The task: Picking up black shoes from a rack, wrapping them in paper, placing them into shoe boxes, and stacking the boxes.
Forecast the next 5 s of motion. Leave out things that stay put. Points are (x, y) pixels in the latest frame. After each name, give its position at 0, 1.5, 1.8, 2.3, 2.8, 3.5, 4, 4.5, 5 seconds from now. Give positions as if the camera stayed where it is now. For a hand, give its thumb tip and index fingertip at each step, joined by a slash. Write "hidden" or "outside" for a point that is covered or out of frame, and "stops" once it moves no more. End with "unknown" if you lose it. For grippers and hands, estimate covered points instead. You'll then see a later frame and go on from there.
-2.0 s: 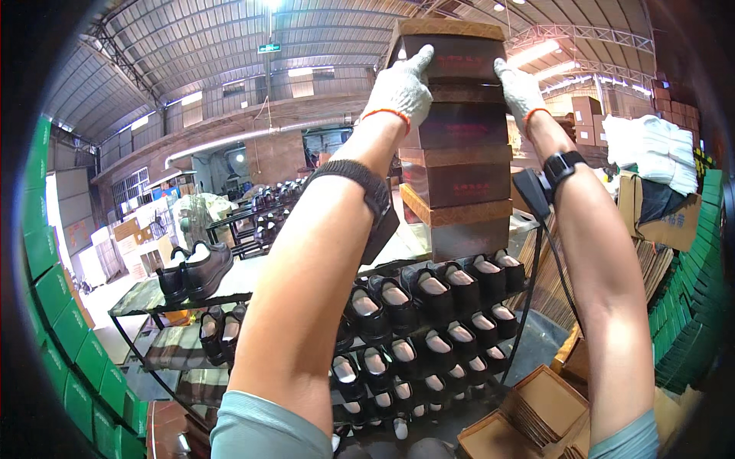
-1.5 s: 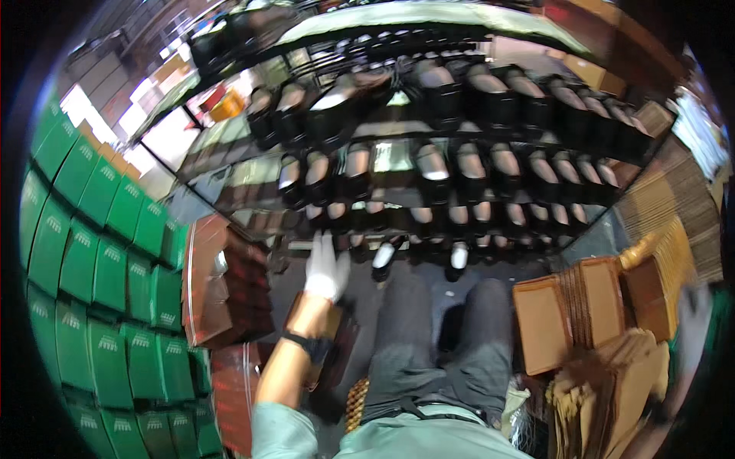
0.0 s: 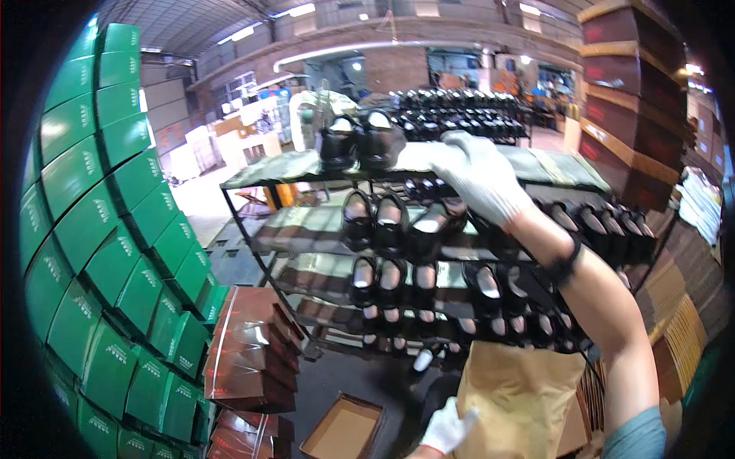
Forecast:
brown shoe box base: (502, 414) (502, 414) (502, 414) (502, 414) (502, 414) (518, 405) (521, 407) (515, 412) (541, 406)
gold patterned box lid: (578, 391) (578, 391) (578, 391) (578, 391) (578, 391) (578, 391) (596, 387) (610, 355) (575, 396)
brown wrapping paper sheet: (517, 402) (499, 392) (504, 384) (516, 385) (505, 403) (515, 426) (514, 408) (506, 413) hidden
black leather shoe: (339, 143) (339, 143) (525, 404) (524, 408) hidden hidden hidden hidden hidden
black leather shoe: (379, 140) (556, 397) (555, 411) (563, 411) (577, 389) (528, 397) (529, 412) (529, 412) hidden
left hand: (476, 411)/(462, 409) (505, 405)/(499, 396) (526, 421)/(520, 392) (519, 410)/(531, 396) (528, 434)/(522, 433) (530, 399)/(532, 366) (517, 422)/(511, 387) (493, 446)/(474, 419) (525, 368)/(527, 352)
right hand: (438, 163)/(450, 144) (572, 413)/(582, 387) (551, 428)/(578, 395) (579, 412)/(574, 399) (601, 397)/(610, 359) (565, 398)/(576, 383) (579, 416)/(578, 416) (621, 397)/(621, 394) (579, 388)/(587, 354)

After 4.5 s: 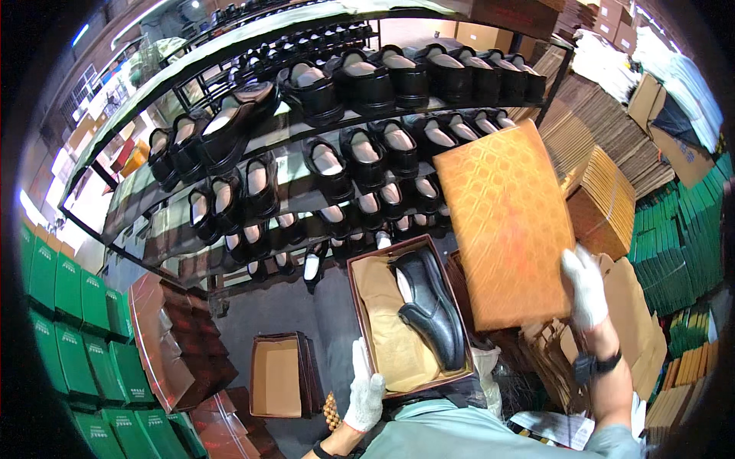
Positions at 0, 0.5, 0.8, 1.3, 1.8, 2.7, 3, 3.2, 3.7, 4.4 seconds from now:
brown shoe box base: (409, 318) (434, 308) (473, 259) (581, 59) hidden hidden hidden hidden hidden hidden
gold patterned box lid: (508, 226) (447, 313) (465, 297) (500, 274) hidden hidden hidden hidden hidden hidden
brown shoe box base: (279, 375) (279, 375) hidden hidden hidden (267, 350) (299, 348) (322, 295) (610, 161) hidden
brown wrapping paper sheet: hidden hidden hidden hidden hidden (621, 328) (627, 293) (630, 297) (546, 269) (401, 264)
left hand: (392, 375)/(358, 344) (378, 270)/(383, 243) (404, 256)/(409, 247) (438, 241)/(436, 231) unknown
right hand: (548, 273)/(547, 270) (472, 283)/(473, 228) (486, 279)/(495, 247) (506, 308)/(512, 267) unknown

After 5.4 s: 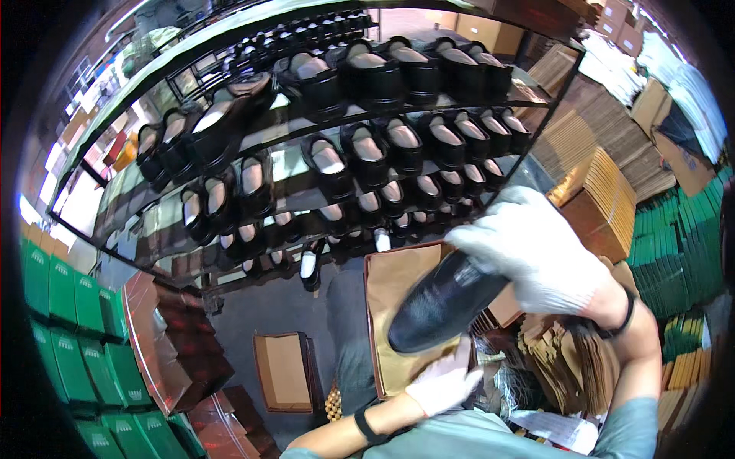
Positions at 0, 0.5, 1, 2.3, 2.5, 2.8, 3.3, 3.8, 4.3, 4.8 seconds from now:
brown shoe box base: (416, 321) (426, 303) (422, 346) hidden hidden hidden hidden hidden hidden hidden
gold patterned box lid: (504, 267) (504, 266) (434, 311) (413, 312) (413, 312) hidden hidden hidden hidden hidden
brown wrapping paper sheet: (408, 293) (429, 340) hidden hidden hidden hidden hidden hidden hidden hidden
brown shoe box base: (284, 371) (284, 371) (284, 371) (296, 331) (296, 285) (454, 310) (439, 273) (431, 296) (423, 317) (416, 336)
brown wrapping paper sheet: hidden (623, 305) (623, 305) (633, 294) (631, 300) (643, 302) (587, 291) (408, 286) (372, 310) (397, 340)
black leather shoe: (459, 71) (459, 71) (459, 71) (459, 71) (459, 71) (459, 71) (459, 71) (461, 68) (474, 231) hidden
black leather shoe: (490, 72) (490, 72) (490, 72) (490, 72) (490, 72) (490, 72) (490, 72) (499, 71) (515, 188) (466, 276)
left hand: (475, 364)/(457, 336) (428, 291)/(421, 251) (416, 374)/(389, 339) (324, 351)/(318, 353) (322, 344)/(315, 337) (390, 340)/(403, 333) (543, 286)/(523, 278) (334, 327)/(336, 327) (299, 340)/(302, 311) (499, 412)/(496, 383)
right hand: (493, 278)/(469, 242) (490, 298)/(496, 293) (503, 346)/(511, 319) (604, 297)/(607, 296) (600, 314)/(602, 315) (622, 305)/(621, 310) (556, 167)/(552, 168) (456, 55)/(467, 47) (547, 252)/(540, 228) (427, 295)/(421, 287)

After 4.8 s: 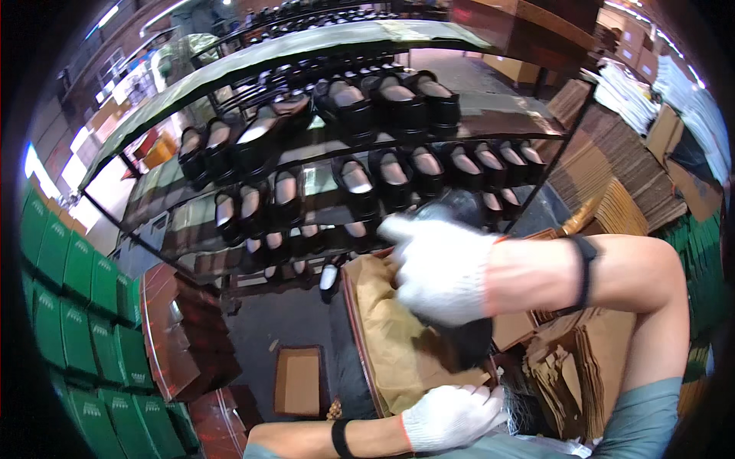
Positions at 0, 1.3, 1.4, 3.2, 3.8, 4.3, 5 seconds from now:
brown shoe box base: (413, 339) (378, 357) (442, 333) hidden hidden hidden hidden
brown shoe box base: (299, 381) (299, 381) (299, 381) (279, 390) (303, 294) (432, 327) (432, 327)
brown wrapping paper sheet: hidden hidden hidden hidden (620, 314) (530, 318) (414, 308)
brown wrapping paper sheet: hidden hidden hidden hidden hidden (547, 287) (559, 312)
left hand: (489, 411)/(486, 383) (409, 371)/(363, 325) (399, 281)/(384, 249) (312, 407)/(308, 398) (328, 357)/(326, 335) (515, 333)/(493, 298) (354, 288)/(366, 290)
right hand: (423, 297)/(418, 290) (480, 341)/(485, 278) (480, 278)/(469, 226) (593, 317)/(598, 308) (614, 327)/(611, 332) (515, 292)/(510, 296) (635, 349)/(635, 351)

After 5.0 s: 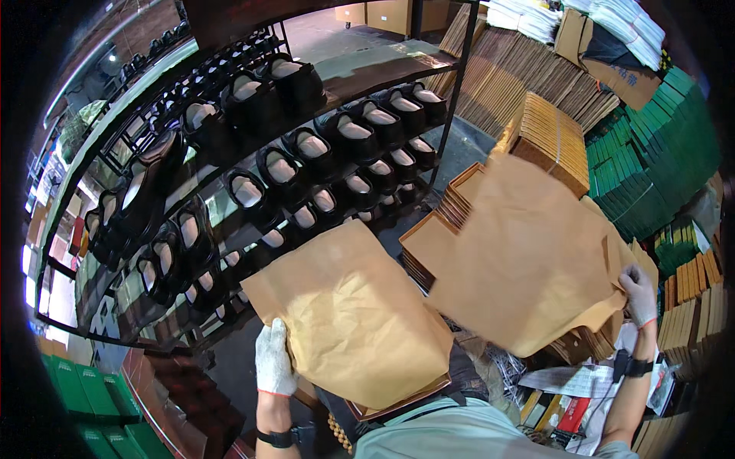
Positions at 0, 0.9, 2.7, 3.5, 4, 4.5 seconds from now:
brown shoe box base: (396, 404) hidden (359, 347) (281, 325) (301, 284) hidden
gold patterned box lid: (431, 243) (431, 243) (443, 266) (279, 374) (293, 314) (355, 310)
brown wrapping paper sheet: (350, 316) (318, 345) (349, 363) hidden hidden hidden
brown wrapping paper sheet: (528, 252) hidden (580, 279) (580, 279) (580, 279) (558, 263)
black leather shoe: (250, 101) (245, 120) hidden hidden hidden hidden
black leather shoe: (294, 84) (289, 104) (381, 331) hidden hidden hidden
brown shoe box base: (297, 397) (297, 397) (297, 397) (297, 397) (257, 375) (244, 327)
left hand: (277, 318)/(291, 314) (281, 383)/(286, 367) (357, 411)/(316, 386) (304, 362)/(287, 326) (303, 357)/(300, 348) (263, 370)/(256, 367)
right hand: (623, 278)/(624, 280) (225, 120)/(242, 97) (492, 292)/(477, 290) (352, 317)/(356, 293) (356, 270)/(364, 255) (521, 249)/(536, 237)

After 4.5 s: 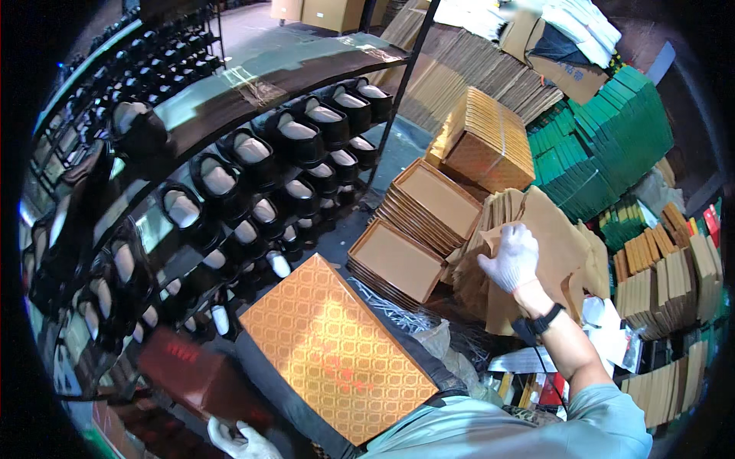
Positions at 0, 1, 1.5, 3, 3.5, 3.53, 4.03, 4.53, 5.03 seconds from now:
brown wrapping paper sheet: (534, 258) (308, 390) (285, 421) outside outside outside (336, 453) hidden hidden
brown shoe box base: (201, 379) hidden hidden (285, 420) (285, 428) (289, 428) (319, 453) (341, 445) hidden
gold patterned box lid: (397, 259) hidden hidden hidden (404, 269) (406, 263) (431, 324) (370, 436) outside
black leather shoe: (140, 132) (120, 143) (109, 180) (325, 376) (340, 378) (340, 375) (340, 352) hidden hidden
black leather shoe: (53, 252) (53, 252) (56, 274) hidden hidden hidden hidden hidden hidden
left hand: (236, 425)/(228, 422) (262, 437)/(271, 427) (264, 448)/(273, 443) (281, 391)/(234, 339) (303, 376)/(232, 333) (307, 367)/(233, 321) (291, 379)/(278, 347) outside/(305, 440) (292, 427)/(224, 339)
right hand: (493, 247)/(507, 234) (54, 193)/(88, 132) unknown

